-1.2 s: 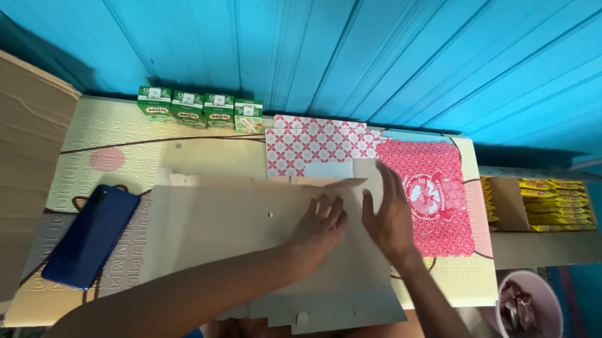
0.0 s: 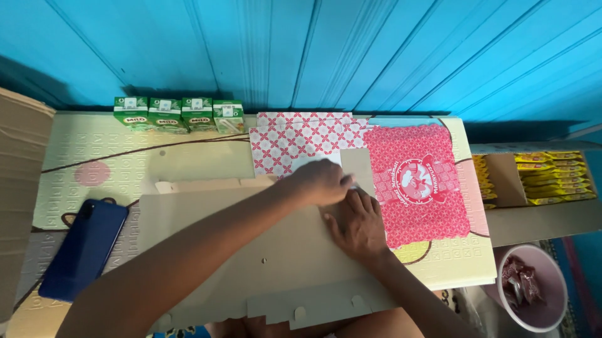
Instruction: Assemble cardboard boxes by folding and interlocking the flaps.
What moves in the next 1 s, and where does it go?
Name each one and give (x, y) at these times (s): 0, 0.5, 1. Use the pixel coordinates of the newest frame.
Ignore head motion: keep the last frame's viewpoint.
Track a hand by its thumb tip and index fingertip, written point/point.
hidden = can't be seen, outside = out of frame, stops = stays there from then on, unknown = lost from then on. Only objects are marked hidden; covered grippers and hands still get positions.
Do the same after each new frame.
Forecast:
left hand: (351, 176)/(331, 193) (337, 182)/(328, 188) (338, 198)/(331, 186)
right hand: (325, 216)/(339, 199) (328, 216)/(340, 196) (373, 204)/(376, 198)

